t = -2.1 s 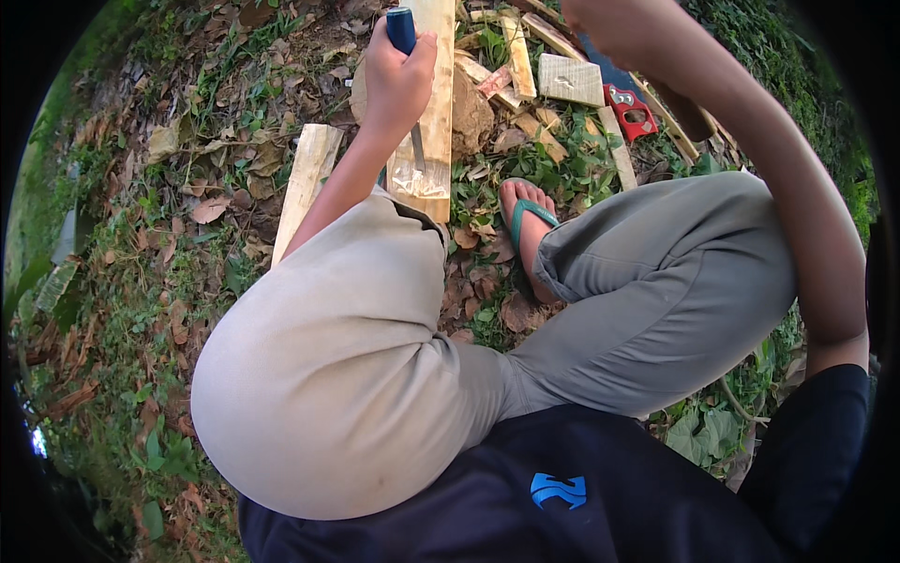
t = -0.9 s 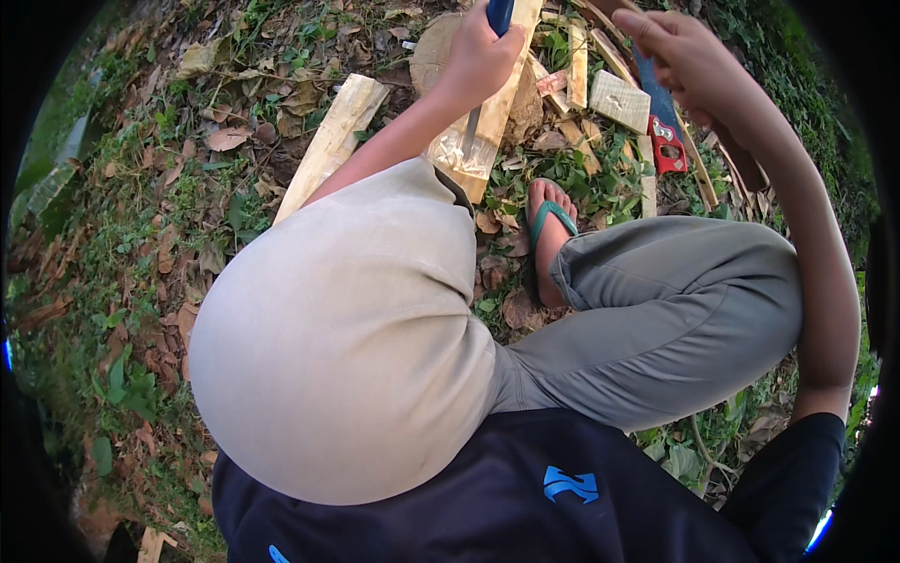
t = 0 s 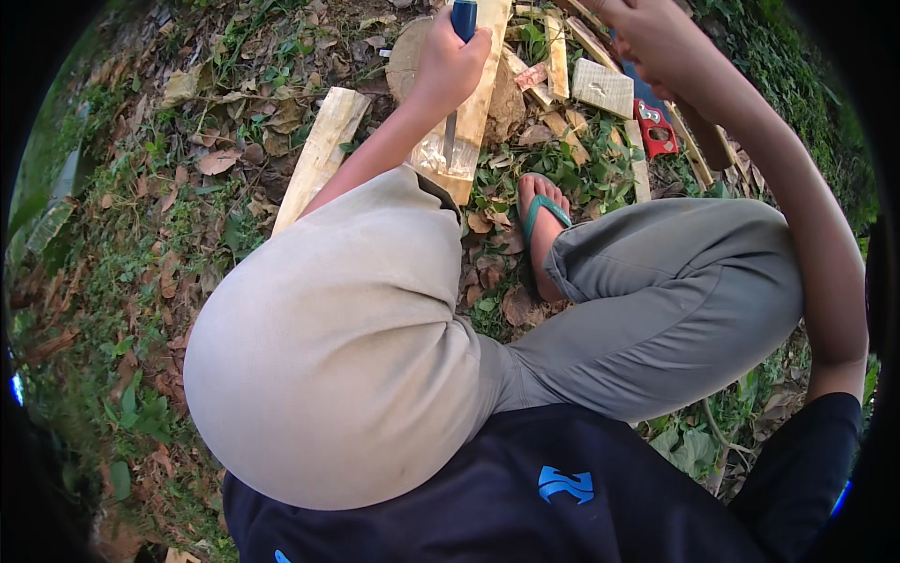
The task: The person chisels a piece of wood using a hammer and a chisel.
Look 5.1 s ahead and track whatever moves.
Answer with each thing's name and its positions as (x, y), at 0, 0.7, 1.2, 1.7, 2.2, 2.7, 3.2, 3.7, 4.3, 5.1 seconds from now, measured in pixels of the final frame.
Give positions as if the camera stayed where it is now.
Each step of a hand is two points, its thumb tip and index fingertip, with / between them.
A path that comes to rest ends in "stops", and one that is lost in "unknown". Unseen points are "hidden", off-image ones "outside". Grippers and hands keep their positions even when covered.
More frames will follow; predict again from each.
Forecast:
blue-handled chisel: (457, 82) (432, 72) (420, 79) (431, 74) (452, 72) (459, 70) (466, 69) (473, 73) stops
wooden-handled claw hammer: (612, 20) (658, 35) (664, 38) (628, 4) (617, 15) (620, 16) (630, 21) (651, 39) (667, 45) (678, 45)
left hand: (486, 37)/(470, 37) (464, 13)/(439, 11) (448, 35)/(425, 36) (456, 31)/(436, 33) (473, 32)/(464, 26) (481, 21)/(478, 10) (491, 26)/(488, 8) (499, 22)/outside (504, 21)/outside (497, 30)/(491, 9)
right hand: outside/(592, 29) outside/(606, 2) outside (590, 1)/(629, 43) (601, 6)/(644, 59) outside/(642, 33) (607, 15)/(642, 54) (611, 1)/(634, 45) outside/(641, 45) outside/(642, 35)

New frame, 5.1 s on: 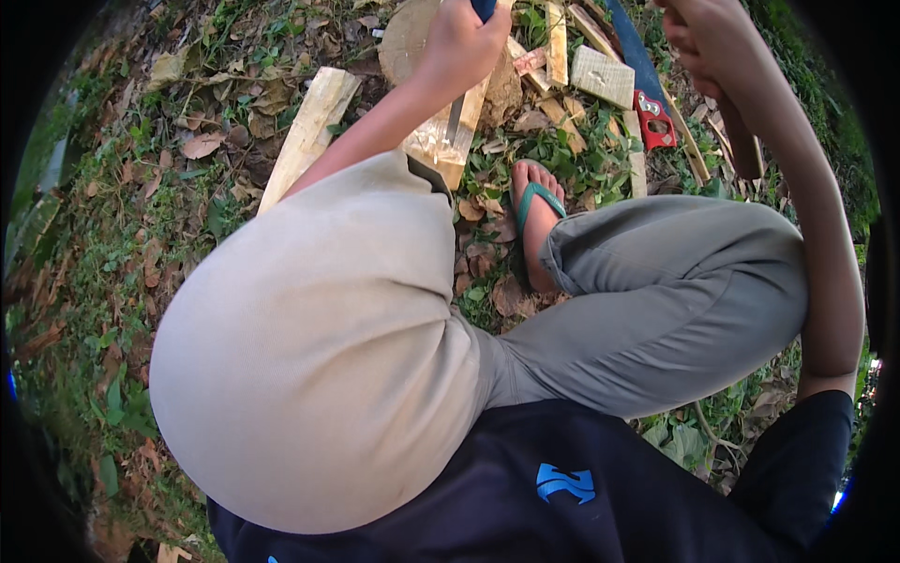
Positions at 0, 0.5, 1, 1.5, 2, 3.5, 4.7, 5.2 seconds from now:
blue-handled chisel: (470, 59) (469, 63) (471, 62) (474, 71) (456, 59) (447, 54) (458, 48) (466, 52)
wooden-handled claw hammer: (696, 35) (688, 40) (705, 39) (697, 52) (723, 46) (651, 15) (655, 12) (659, 16)
left hand: (501, 9)/outside (502, 11)/outside (501, 17)/outside (509, 21)/outside (499, 10)/(489, 1) (486, 18)/(463, 15) (489, 7)/(481, 1) (491, 6)/outside
right hand: outside/(658, 22) outside/(625, 20) outside/(660, 16) outside/(659, 31) outside (630, 6)/(665, 56) outside/(660, 35) outside/(660, 39)

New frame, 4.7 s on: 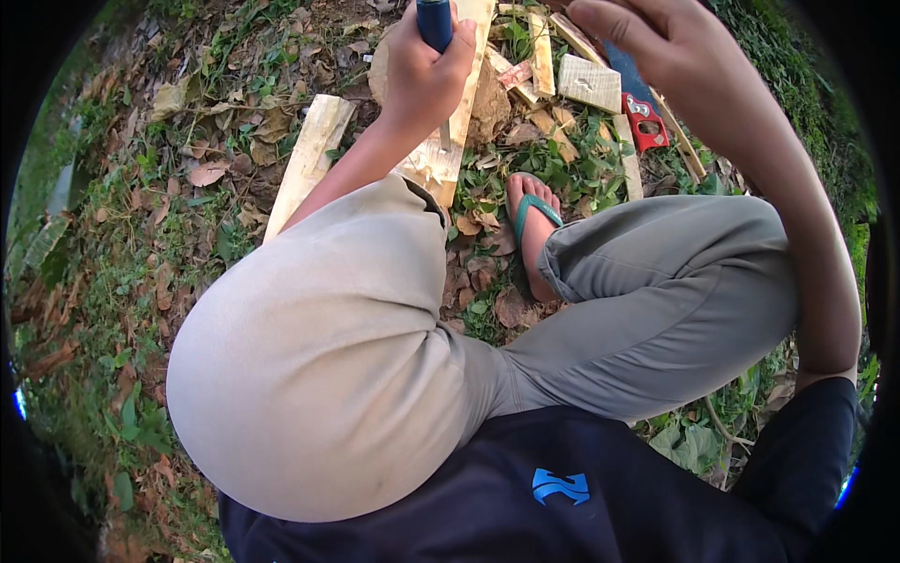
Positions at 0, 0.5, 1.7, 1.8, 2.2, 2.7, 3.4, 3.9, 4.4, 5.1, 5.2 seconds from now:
blue-handled chisel: (440, 68) (449, 70) (463, 60) (458, 69) (463, 71) (463, 74) (455, 83) (452, 88) (198, 103) (152, 263) (146, 267)
wooden-handled claw hammer: (612, 11) (607, 12) (632, 3) outside outside outside outside outside outside (540, 57) (534, 52)
left hand: (465, 25)/(457, 20) (468, 24)/(459, 11) (497, 25)/(484, 26) (493, 23)/(476, 28) (494, 26)/(481, 32) (495, 31)/(479, 35) (487, 36)/(473, 41) (485, 42)/(469, 46) (208, 62)/(191, 84) (143, 224)/(137, 242) (135, 223)/(129, 241)
right hand: outside/(622, 34) outside/(626, 38) outside/(649, 29) outside/(633, 39) outside/(627, 30) outside/(626, 21) outside/(617, 30) (581, 0)/(609, 35) outside/(626, 8) (541, 72)/(549, 52) (543, 71)/(544, 46)

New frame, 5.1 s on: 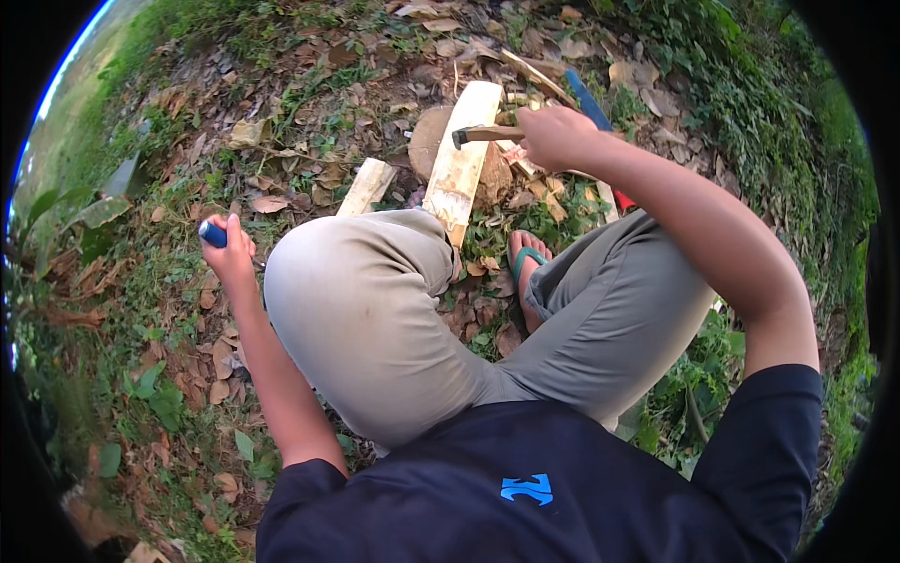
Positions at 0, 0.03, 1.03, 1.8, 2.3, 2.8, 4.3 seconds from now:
blue-handled chisel: (229, 245) (225, 245) (245, 68) (226, 99) (221, 102) (245, 84) (245, 108)
wooden-handled claw hammer: (509, 134) (506, 131) (481, 151) stops
left hand: (231, 214)/(222, 225) (226, 210)/(217, 221) (270, 22)/(258, 32) (229, 58)/(221, 67) (227, 66)/(219, 71) (258, 54)/(246, 59) (260, 60)/(250, 63)

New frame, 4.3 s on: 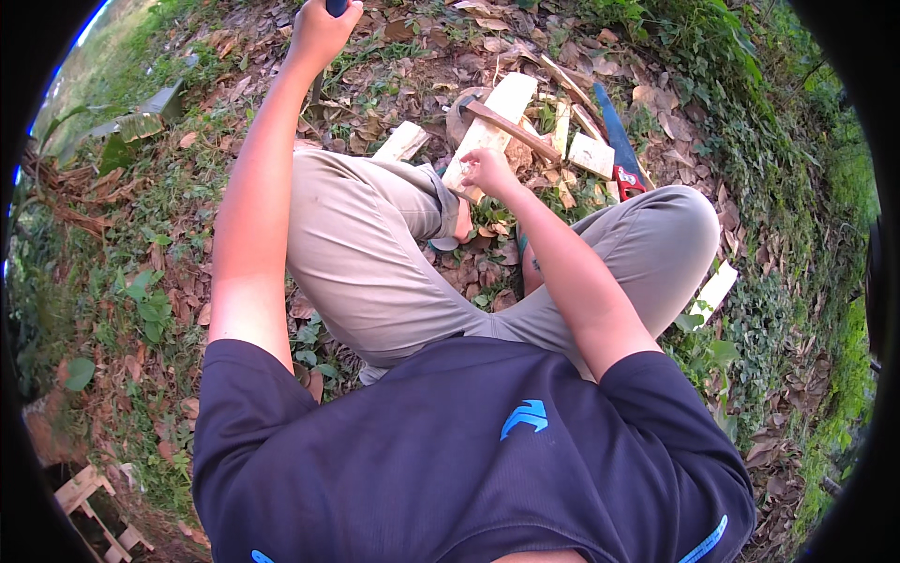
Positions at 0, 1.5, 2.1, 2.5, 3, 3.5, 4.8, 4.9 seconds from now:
blue-handled chisel: (326, 37) (325, 22) (322, 26) (306, 65) (306, 68) (306, 71) (315, 53) (308, 53)
right hand: (462, 183)/(463, 162) (450, 172)/(471, 163) (457, 158)/(463, 160) (510, 158)/(513, 151) (469, 177)/(476, 163) (491, 163)/(498, 159) (484, 169)/(483, 166) (481, 168)/(481, 166)

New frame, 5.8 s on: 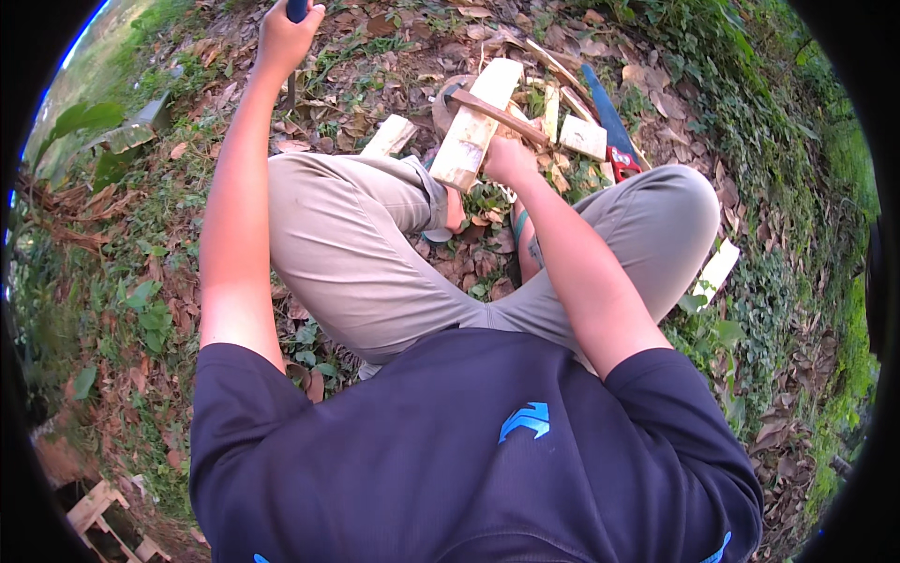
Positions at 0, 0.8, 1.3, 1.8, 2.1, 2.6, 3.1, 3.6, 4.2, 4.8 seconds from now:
blue-handled chisel: (294, 42) (307, 30) (306, 29) (303, 34) (308, 30) (303, 32) (291, 39) (292, 34) (307, 27) (304, 29)
left hand: outside/(321, 1) outside/(320, 2) outside/(320, 3) (332, 1)/(319, 7) (337, 0)/(324, 6) outside/(316, 8) (319, 12)/(305, 18) (323, 9)/(312, 15) (331, 4)/(318, 11) (332, 4)/(318, 10)
right hand: (506, 156)/(509, 154) (493, 155)/(493, 152) (505, 151)/(504, 144) (476, 148)/(479, 146) (478, 151)/(484, 146) (520, 149)/(526, 161) (445, 160)/(478, 171) (500, 173)/(511, 169) (501, 169)/(514, 173) (458, 137)/(463, 139)

